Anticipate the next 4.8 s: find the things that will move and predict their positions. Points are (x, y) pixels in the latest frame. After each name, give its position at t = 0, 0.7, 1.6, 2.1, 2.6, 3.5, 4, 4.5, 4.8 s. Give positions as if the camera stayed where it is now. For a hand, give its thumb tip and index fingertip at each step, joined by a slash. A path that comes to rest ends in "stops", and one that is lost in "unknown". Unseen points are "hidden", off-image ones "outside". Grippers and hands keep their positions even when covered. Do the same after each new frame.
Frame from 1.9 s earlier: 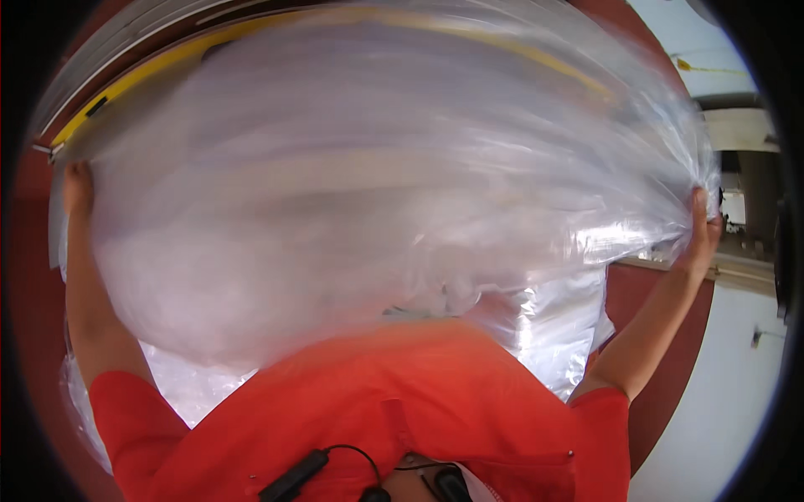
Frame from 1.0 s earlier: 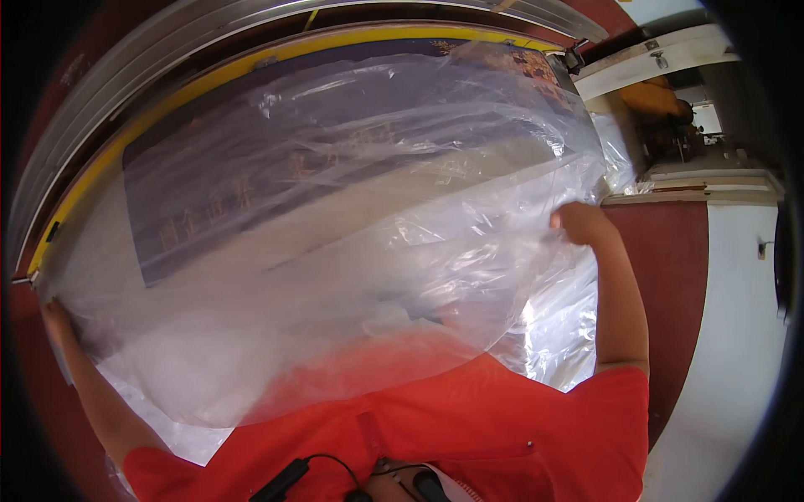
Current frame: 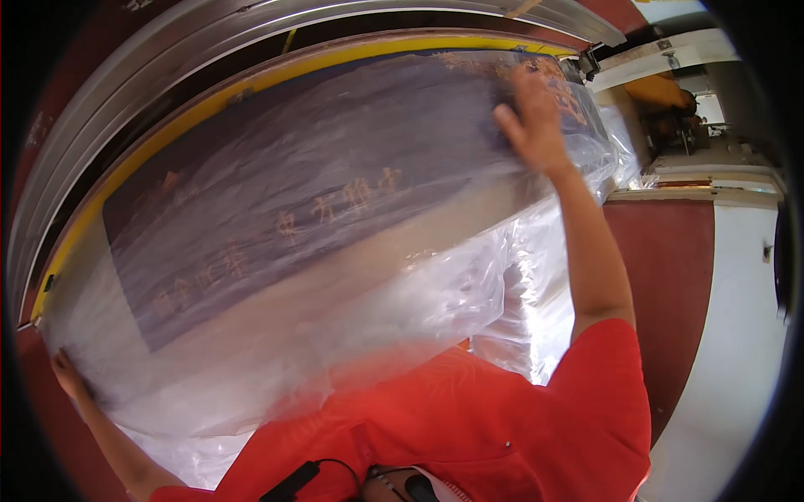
large clear plastic bag: (339, 257) (348, 282) (336, 258) (303, 210) (308, 217) (319, 308) (384, 313) (404, 294) (308, 295)
left hand: (60, 353)/(60, 356) (66, 372)/(64, 373) (46, 345)/(45, 349) (41, 300)/(35, 302) (38, 309)/(35, 311) (60, 409)/(55, 402) (465, 118)/(449, 114) (387, 129)/(394, 128) (82, 399)/(76, 385)
right hand: (500, 111)/(522, 75) (512, 135)/(535, 106) (547, 88)/(550, 96) (521, 35)/(527, 48) (541, 45)/(534, 49) (366, 262)/(358, 192) (404, 267)/(407, 222) (459, 149)/(474, 122) (357, 224)/(353, 208)

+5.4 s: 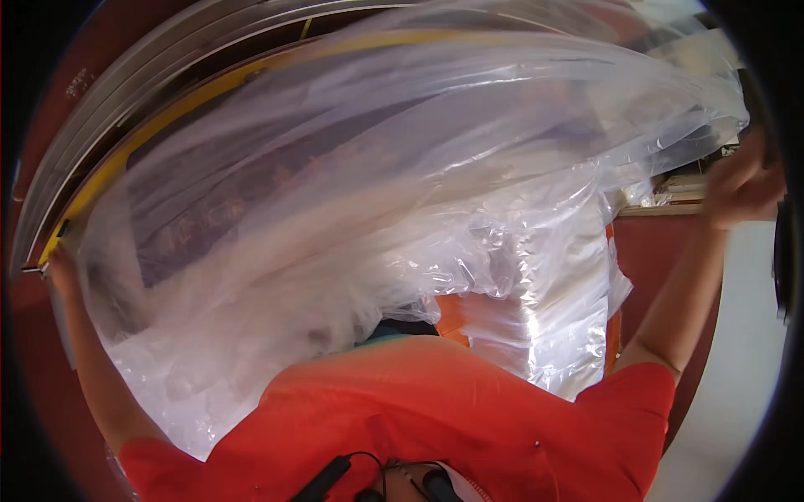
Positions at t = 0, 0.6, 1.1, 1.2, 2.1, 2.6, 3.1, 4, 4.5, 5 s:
large clear plastic bag: (364, 201) (314, 245) (215, 321) (215, 324) (156, 367) (257, 334) (294, 308) (282, 267) (289, 273) (289, 256)
left hand: (64, 252)/(59, 252) (64, 291)/(64, 297) (62, 292)/(60, 297) (63, 282)/(62, 289) (63, 284)/(69, 281) (65, 277)/(66, 279) (66, 272)/(65, 276) (68, 296)/(68, 302) (65, 324)/(67, 320) (48, 348)/(49, 339)
right hand: (676, 104)/(697, 81) (579, 131)/(591, 121) (468, 94)/(462, 62) (485, 82)/(488, 58) (126, 411)/(140, 405) (561, 213)/(541, 197) (661, 191)/(656, 183) (538, 120)/(558, 111) (426, 114)/(435, 94) (447, 65)/(449, 76)

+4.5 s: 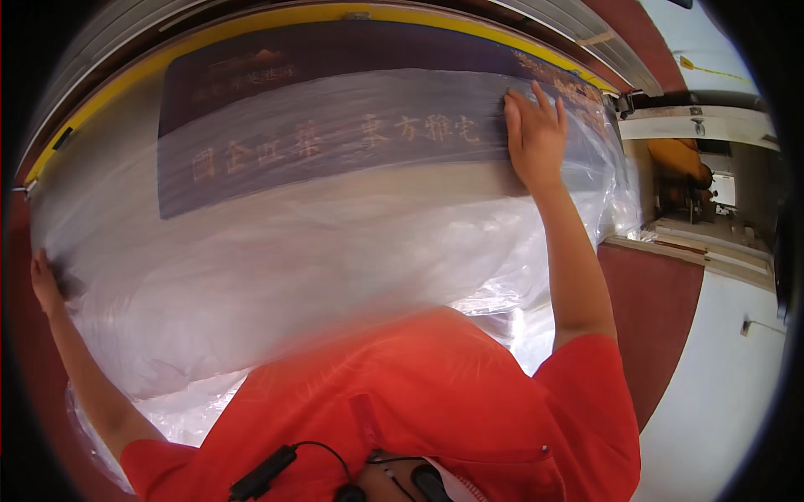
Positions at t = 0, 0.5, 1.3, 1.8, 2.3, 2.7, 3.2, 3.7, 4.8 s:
large clear plastic bag: (327, 232) (337, 214) (312, 160) (319, 166) (338, 191) (406, 218) (310, 222) (370, 246) (376, 203)
right hand: (506, 114)/(517, 100) (543, 81)/(539, 90) (570, 62)/(564, 67) (540, 50)/(534, 56) (468, 59)/(466, 65) (511, 131)/(527, 119) (580, 168)/(587, 164) (582, 270)/(580, 255) (553, 176)/(563, 145)

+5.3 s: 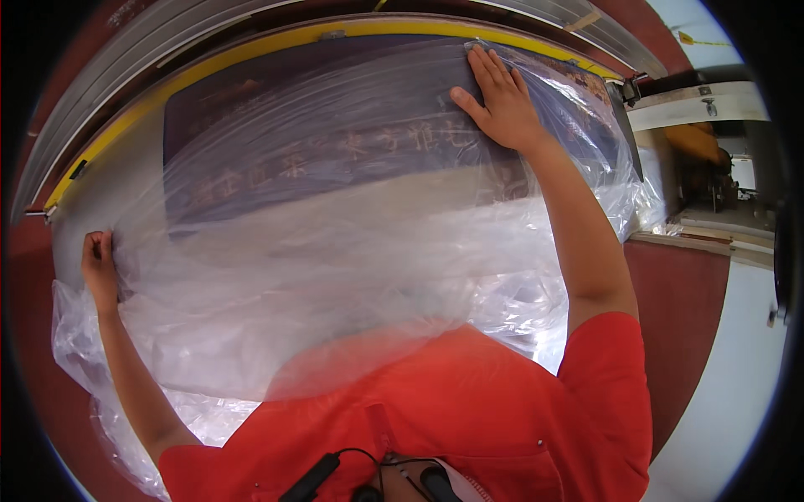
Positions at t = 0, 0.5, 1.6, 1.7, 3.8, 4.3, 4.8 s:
large clear plastic bag: (339, 232) (318, 248) (270, 223) (270, 223) (243, 377) (406, 274) (335, 234)
left hand: (105, 235)/(105, 241) (95, 346)/(100, 342) (102, 140)/(112, 142) (102, 139)/(112, 141) unknown
right hand: (459, 92)/(479, 55) (470, 44)/(482, 42) (538, 39)/(533, 44) (538, 39)/(533, 44) (439, 274)/(441, 273) (751, 284)/(769, 260) (610, 143)/(613, 124)

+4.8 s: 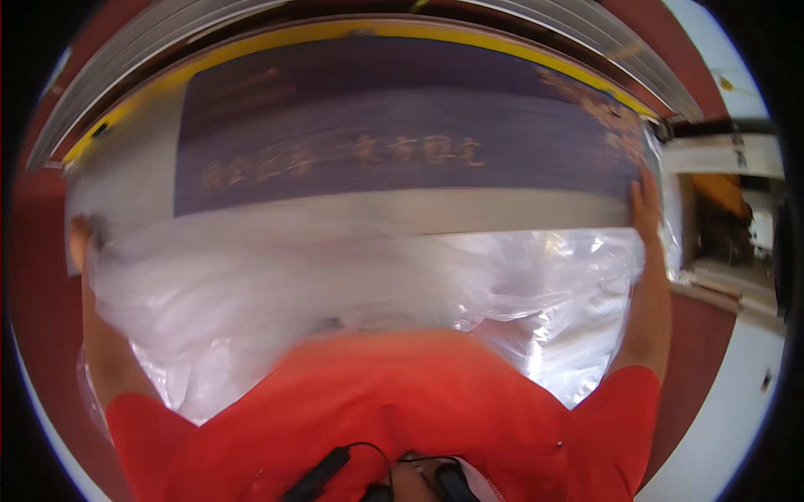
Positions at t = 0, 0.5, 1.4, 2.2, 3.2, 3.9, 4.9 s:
large clear plastic bag: (339, 232) (227, 272) (273, 285) (374, 236) (327, 251) (326, 180) (316, 179)
left hand: (84, 215)/(81, 218) (85, 186)/(86, 195) (87, 187)/(86, 191) (91, 172)/(90, 181) (40, 277)/(48, 257) (102, 109)/(102, 121) (83, 119)/(89, 116)
right hand: (637, 187)/(645, 167) (501, 57)/(496, 57) (595, 252)/(598, 220) (611, 209)/(634, 181) (519, 105)/(526, 103) (577, 56)/(578, 71) (526, 51)/(531, 59)

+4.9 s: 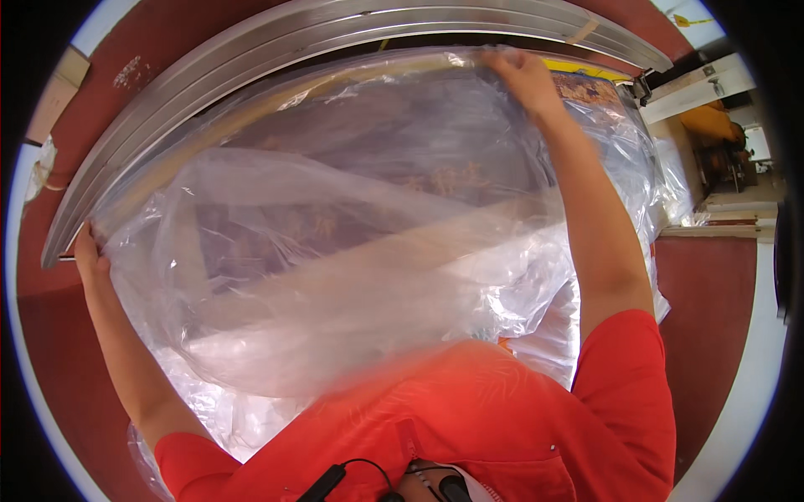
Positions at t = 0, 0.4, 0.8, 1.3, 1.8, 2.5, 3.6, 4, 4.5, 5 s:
large clear plastic bag: (333, 232) (343, 262) (395, 267) (336, 291) (330, 295) (333, 242) (278, 287) (307, 264) (219, 333) (291, 400)
left hand: (87, 219)/(92, 215) (169, 162)/(168, 158) (332, 218)/(317, 228) (135, 305)/(136, 316) (113, 346)/(116, 343) (116, 189)/(114, 204) (204, 423)/(208, 418) (204, 391)/(207, 384) outside (338, 154)/(326, 123)
right hand: (488, 59)/(494, 63) (429, 101)/(431, 107) (531, 132)/(546, 128) (478, 180)/(505, 130) (506, 109)/(518, 109) (505, 45)/(508, 63) (521, 22)/(522, 35) (598, 137)/(601, 130) (590, 148)/(596, 144) (626, 200)/(611, 202)

